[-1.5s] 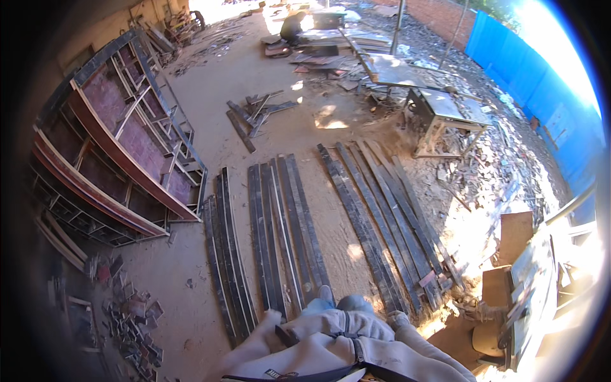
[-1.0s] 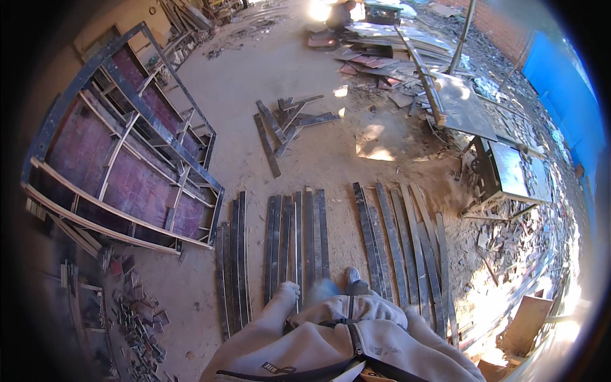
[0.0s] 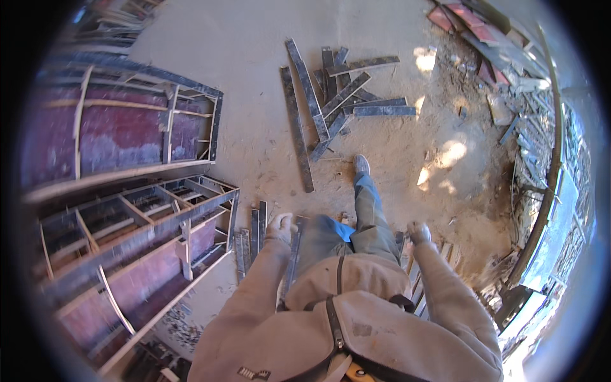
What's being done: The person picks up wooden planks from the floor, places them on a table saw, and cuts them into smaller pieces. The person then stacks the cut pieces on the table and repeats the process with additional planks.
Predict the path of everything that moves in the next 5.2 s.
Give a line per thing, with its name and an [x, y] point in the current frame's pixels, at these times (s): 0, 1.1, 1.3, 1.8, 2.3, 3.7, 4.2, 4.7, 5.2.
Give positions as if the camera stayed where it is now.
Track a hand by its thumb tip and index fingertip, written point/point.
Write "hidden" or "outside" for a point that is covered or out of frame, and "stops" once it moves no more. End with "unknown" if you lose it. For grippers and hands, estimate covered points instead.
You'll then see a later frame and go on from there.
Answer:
bundle of dark plywood planks: [307, 90] [299, 100] [297, 111] [276, 116] [265, 117] [415, 194] [440, 164] hidden hidden
left hand: [288, 215]/[289, 213] [271, 126]/[273, 126] [274, 125]/[275, 128] [275, 137]/[266, 136] [265, 127]/[268, 129] [444, 193]/[434, 201] [478, 185]/[473, 186] [480, 186]/[474, 185] [474, 243]/[470, 242]
right hand: [407, 226]/[408, 225] [303, 157]/[314, 152] [307, 168]/[315, 163] [262, 163]/[273, 168] [239, 156]/[258, 162] [427, 237]/[412, 240] [466, 267]/[455, 263] [453, 280]/[441, 283] [444, 285]/[440, 283]

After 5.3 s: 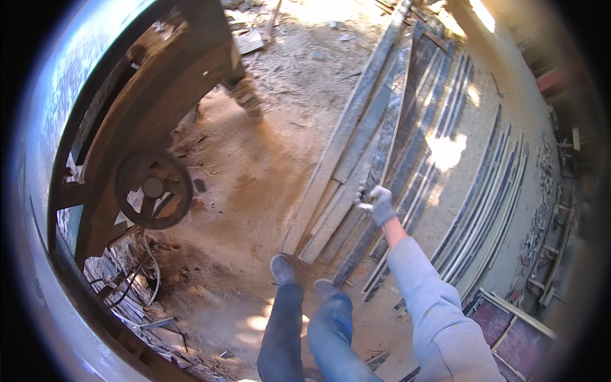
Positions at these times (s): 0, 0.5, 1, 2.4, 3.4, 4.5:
bundle of dark plywood planks: hidden outside hidden [114, 373] [124, 357] [121, 352]
long dark plywood plank: [393, 119] [463, 190] [518, 309] hidden outside hidden
left hand: [270, 262]/[276, 258] [221, 368]/[225, 362] unknown
right hand: [370, 190]/[362, 181] [411, 298]/[413, 290] outside/[455, 367] outside [218, 316]/[219, 279] outside/[199, 348]

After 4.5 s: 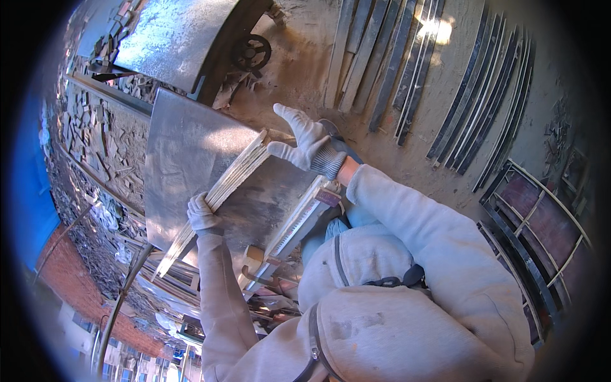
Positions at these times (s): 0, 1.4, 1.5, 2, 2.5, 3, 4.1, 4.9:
bundle of dark plywood planks: [218, 194] [167, 170] [157, 163] [128, 147] [124, 146] [120, 145] [124, 144] [197, 203]
sliding saw table with ruler fence: [220, 177] [168, 161] [160, 155] [134, 140] [130, 138] [126, 136] [135, 130] [170, 185]
left hand: [216, 205]/[205, 191] [183, 168]/[166, 165] [174, 163]/[157, 161] [142, 148]/[128, 148] [136, 148]/[123, 147] [134, 146]/[121, 145] [135, 146]/[123, 149] [202, 211]/[191, 208]
right hand: [273, 145]/[284, 107] [176, 130]/[169, 124] [165, 126]/[159, 120] [134, 111]/[130, 105] [130, 109]/[127, 105] [127, 109]/[124, 105] [135, 114]/[130, 110] [364, 53]/[367, 53]

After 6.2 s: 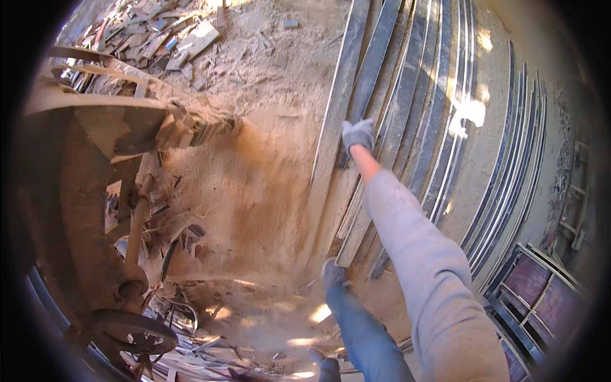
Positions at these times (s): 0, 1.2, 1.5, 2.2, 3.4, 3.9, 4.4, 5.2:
long dark plywood plank: [374, 62] hidden hidden hidden outside hidden hidden hidden
sliding saw table with ruler fence: hidden [159, 376] [159, 376] [159, 376] [159, 376] [159, 376] [155, 379] [129, 376]
right hand: [346, 122]/[369, 125] [483, 361]/[490, 353] unknown

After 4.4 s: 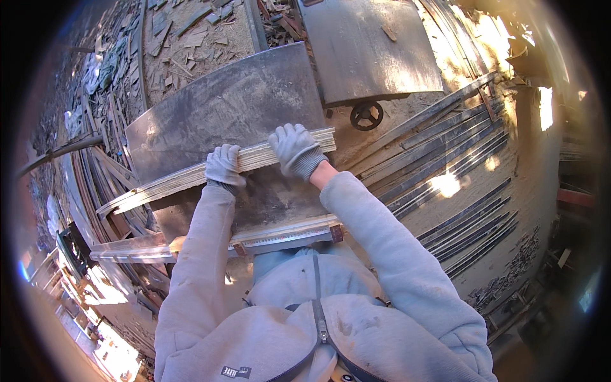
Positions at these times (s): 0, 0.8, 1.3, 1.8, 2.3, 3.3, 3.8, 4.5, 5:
bundle of dark plywood planks: [234, 164] [234, 144] [229, 139] [228, 133] [224, 128] [228, 137] [364, 200] [249, 366] outside
sliding saw table with ruler fence: [234, 143] [235, 123] [230, 118] [230, 114] [226, 115] [240, 120] [204, 168] stops
left hand: [244, 171]/[239, 148] [246, 149]/[236, 125] [241, 143]/[233, 121] [239, 140]/[230, 118] [239, 134]/[226, 113] [231, 147]/[222, 125] [314, 200]/[285, 168] unknown
right hand: [281, 152]/[280, 143] [283, 135]/[281, 118] [280, 129]/[277, 112] [279, 124]/[276, 108] [274, 125]/[271, 102] [252, 122]/[253, 120] [401, 209]/[407, 198] [325, 304]/[356, 286] unknown

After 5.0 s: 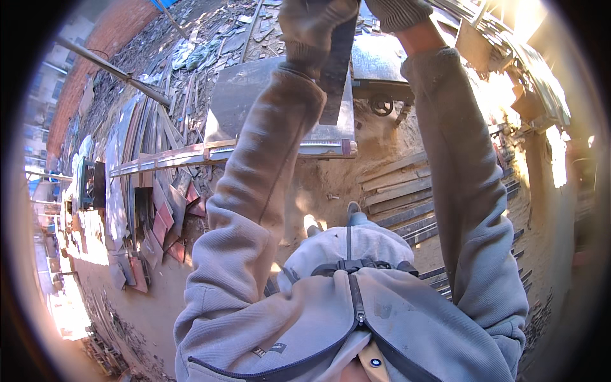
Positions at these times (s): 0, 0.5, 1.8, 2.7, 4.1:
bundle of dark plywood planks: [336, 62] [327, 51] [361, 152] [347, 161] [367, 150]
sliding saw table with ruler fence: [267, 100] [267, 100] [267, 100] [267, 100] [293, 106]
left hand: outside [342, 76]/[328, 60] [310, 150]/[308, 137] [317, 158]/[309, 147] [306, 147]/[303, 137]
right hand: outside [286, 11]/outside [431, 145]/[423, 147] [422, 166]/[415, 153] [418, 161]/[414, 146]

